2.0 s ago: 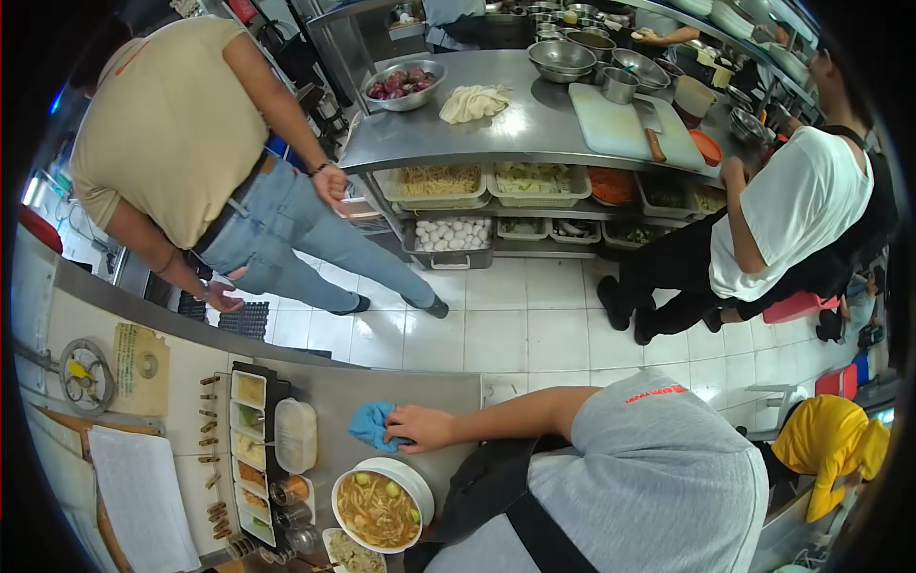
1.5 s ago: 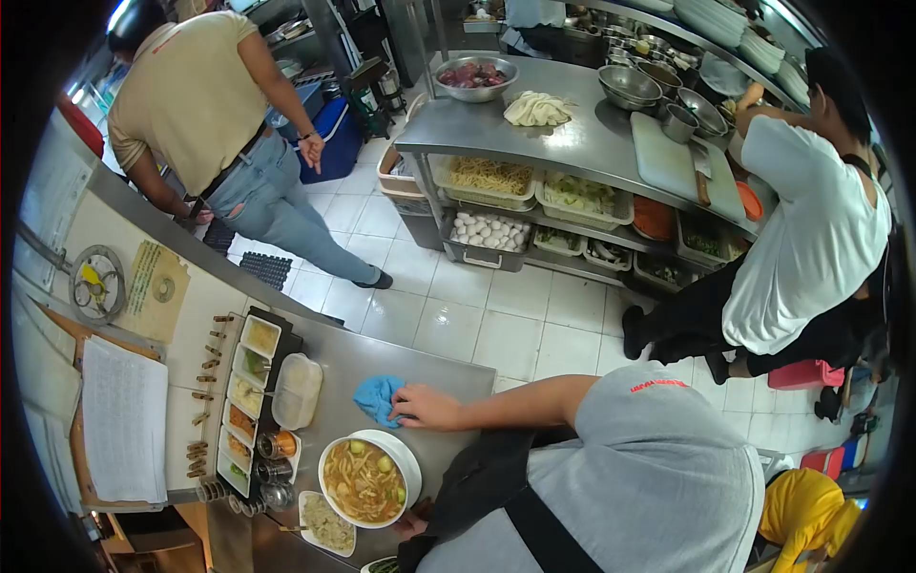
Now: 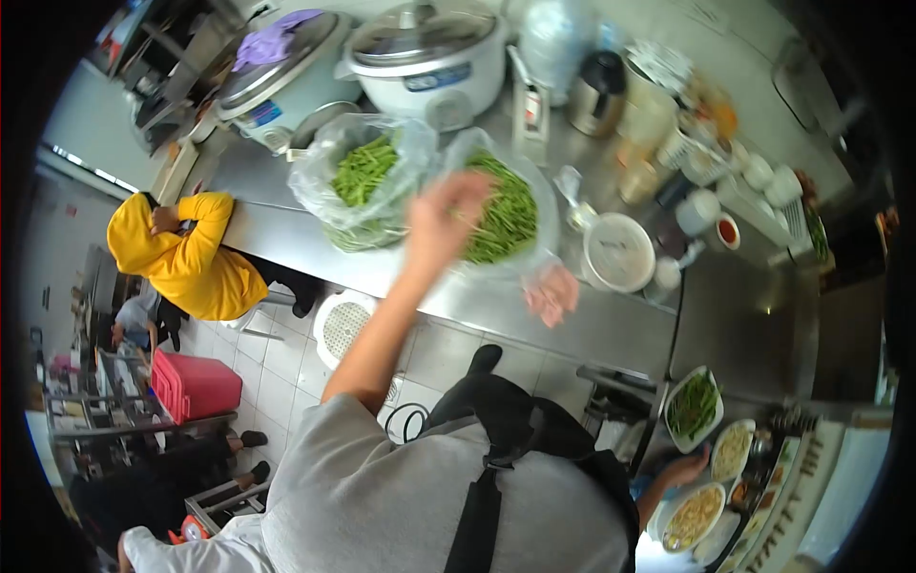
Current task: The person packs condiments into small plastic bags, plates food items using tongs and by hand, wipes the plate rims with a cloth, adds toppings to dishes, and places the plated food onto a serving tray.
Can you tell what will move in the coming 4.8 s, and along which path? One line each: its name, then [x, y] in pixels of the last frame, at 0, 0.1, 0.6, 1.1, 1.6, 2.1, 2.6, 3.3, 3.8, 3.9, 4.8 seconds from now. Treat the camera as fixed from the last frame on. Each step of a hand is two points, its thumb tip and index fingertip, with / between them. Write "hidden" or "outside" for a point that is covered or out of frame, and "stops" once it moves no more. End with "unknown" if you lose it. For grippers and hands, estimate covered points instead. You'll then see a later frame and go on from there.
metal tongs: hidden hidden [302, 154] [290, 141] [656, 301] [721, 452] [726, 437] [719, 433] [722, 405] [720, 398] [727, 418]
left hand: [469, 198]/[475, 187] [326, 124]/[321, 116] [346, 123]/[335, 119] [267, 150]/[272, 144] [578, 341]/[593, 309] [606, 351]/[620, 339] [607, 346]/[617, 331] stops
right hand: [700, 457]/[708, 446] [698, 459]/[707, 449] [727, 414]/[739, 405] [693, 339]/[704, 327] [607, 315]/[616, 297] [720, 466]/[714, 462] [726, 464]/[721, 464] [719, 462]/[727, 453] [727, 437]/[734, 427] [725, 428]/[732, 418] [726, 448]/[734, 438]

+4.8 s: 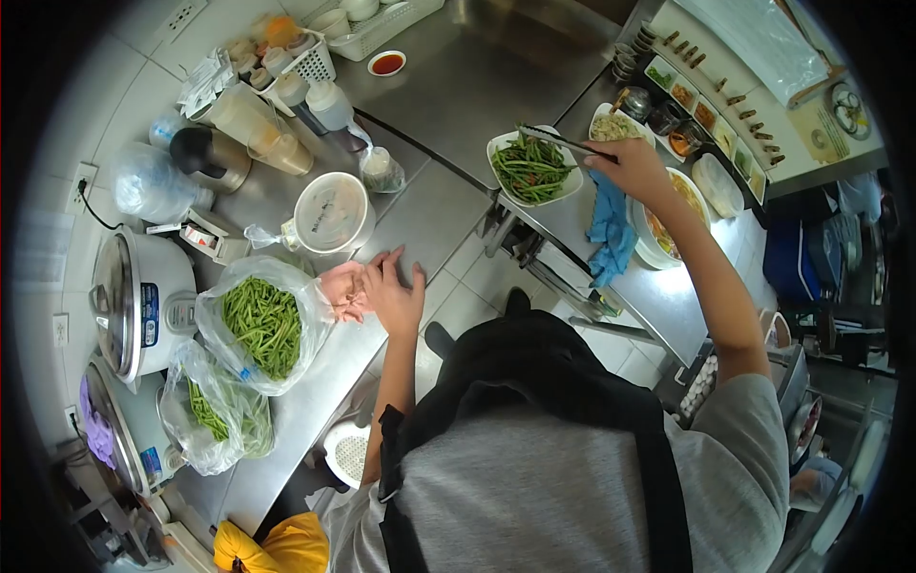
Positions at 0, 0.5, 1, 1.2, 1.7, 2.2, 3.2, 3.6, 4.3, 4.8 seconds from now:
metal tongs: [567, 142] [574, 162] [548, 198] [544, 195] [570, 162] [553, 184] [558, 143] [573, 149] [525, 131] [568, 136]
right hand: [593, 161]/[588, 145] [597, 180]/[599, 176] [574, 210]/[577, 199] [568, 208]/[573, 203] [594, 182]/[596, 171] [570, 184]/[564, 178] [584, 168]/[580, 163] [596, 175]/[598, 156] [546, 142]/[559, 146] [598, 143]/[591, 131]

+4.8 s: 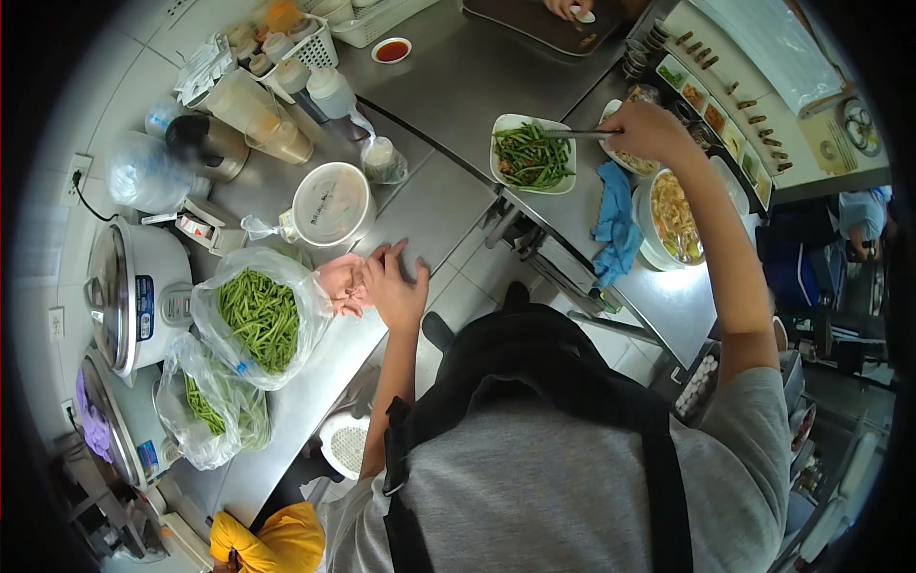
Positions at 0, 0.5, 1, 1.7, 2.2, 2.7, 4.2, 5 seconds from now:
metal tongs: [580, 133] [537, 123] [520, 124] [593, 113] [573, 128] [560, 184] [545, 181] [537, 155]
right hand: [611, 142]/[603, 129] [576, 122]/[570, 117] [560, 118]/[554, 116] [631, 131]/[616, 112] [611, 137]/[598, 125] [598, 185]/[590, 181] [585, 184]/[584, 179] [577, 161]/[573, 159]

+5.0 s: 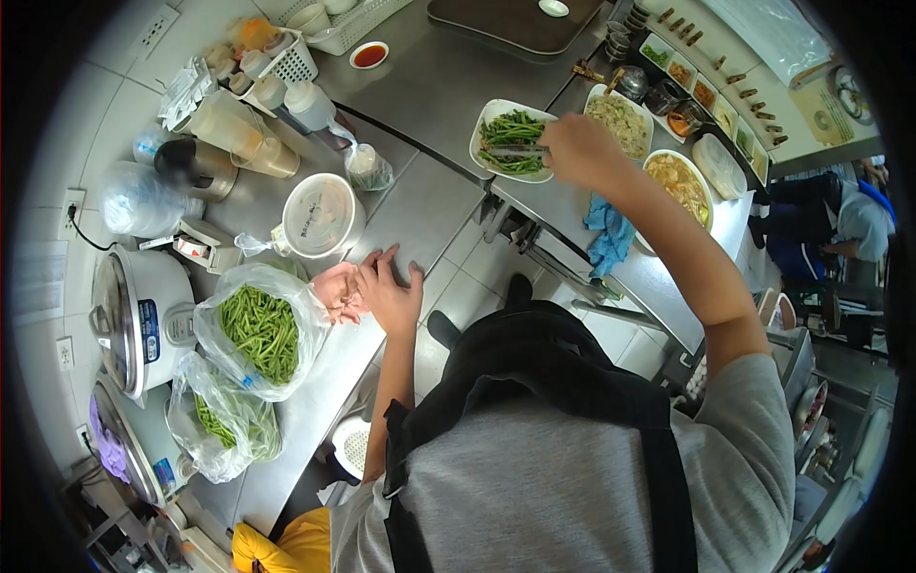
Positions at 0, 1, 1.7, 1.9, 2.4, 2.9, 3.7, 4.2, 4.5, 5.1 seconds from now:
blue cloth: [608, 232] [608, 232] [608, 232] [608, 232] [608, 232] [608, 232] [608, 232] [608, 232] [611, 205] [591, 203]
metal tongs: [518, 149] [553, 135] [573, 144] [561, 162] [567, 135] [558, 107] [532, 146] [162, 475] hidden hidden
left hand: [411, 266]/[395, 249] [411, 266]/[395, 248] [417, 259]/[398, 239] [442, 199]/[428, 175] [472, 154]/[479, 151] [500, 171]/[488, 152] [508, 223]/[511, 207] [170, 470]/[178, 440] [162, 446]/[172, 432] [144, 353]/[140, 336]
right hand: [560, 151]/[556, 149] [586, 149]/[580, 133] [606, 156]/[596, 143] [593, 151]/[590, 149] [593, 123]/[591, 124] [589, 113]/[588, 115] [560, 194]/[563, 156] [550, 223]/[547, 199] [601, 211]/[620, 183] [589, 186]/[599, 181]

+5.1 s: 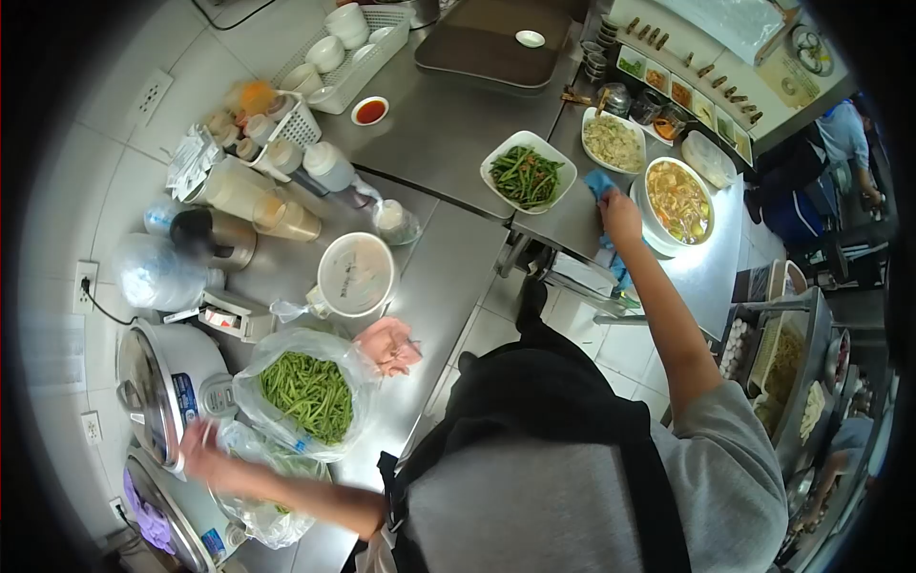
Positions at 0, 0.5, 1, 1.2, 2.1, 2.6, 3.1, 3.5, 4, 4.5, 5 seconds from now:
blue cloth: [605, 222] [608, 184] [562, 127] [543, 114] [531, 119] [537, 135] [556, 128] [551, 139] [561, 148] [562, 158] [561, 171]
white square plate of stir-fried greens: [528, 172] [530, 171] [501, 164] [500, 158] [499, 161] [509, 160] stops
left hand: [198, 428]/[189, 411] [491, 176]/[486, 176] [464, 152]/[456, 147] [495, 116]/[479, 99] [475, 137]/[476, 136] [475, 144]/[473, 144] [483, 138]/[481, 138] [491, 136]/[488, 138] [489, 136]/[487, 133] [480, 150]/[476, 145] [480, 165]/[478, 162]
right hand: [600, 206]/[608, 200] [595, 157]/[605, 154] [527, 108]/[527, 103] [507, 104]/[503, 95] [491, 136]/[486, 123] [529, 149]/[533, 135] [529, 118]/[527, 112] [511, 135]/[507, 122] [541, 148]/[545, 139] [545, 154]/[553, 143] [552, 176]/[566, 170]

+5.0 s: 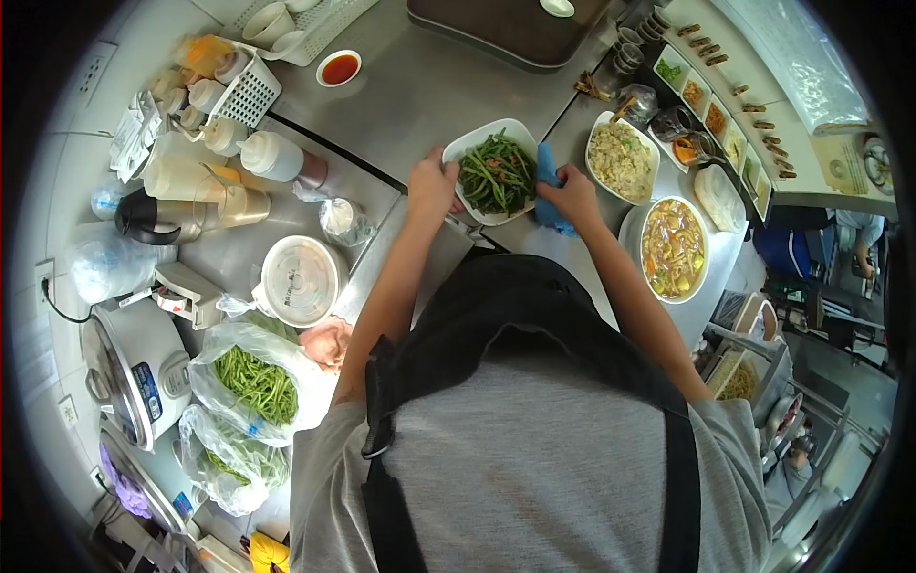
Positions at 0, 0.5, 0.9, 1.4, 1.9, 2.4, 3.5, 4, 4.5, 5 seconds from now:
blue cloth: [550, 195] [551, 198] [555, 208] [561, 189] [556, 182] [553, 195] [555, 185] [549, 169] [540, 175] [535, 151]
white square plate of stir-fried greens: [492, 172] [498, 178] [491, 159] [489, 161] [487, 161] [486, 159] [490, 151] [483, 148] [469, 148] [469, 145]
left hand: [454, 165]/[453, 157] [457, 185]/[457, 175] [467, 192]/[461, 188] [440, 169]/[439, 163] [440, 172]/[446, 169] [441, 175]/[444, 163] [455, 179]/[455, 167] [447, 177]/[450, 163] [436, 181]/[426, 184] [425, 119]/[419, 110]
right hand: [538, 188]/[558, 180] [546, 185]/[565, 175] [557, 202]/[569, 187] [540, 122]/[543, 124] [533, 129]/[529, 121] [520, 132]/[523, 128] [544, 130]/[550, 134] [525, 101]/[528, 94] [541, 162]/[548, 151] [531, 114]/[540, 111]

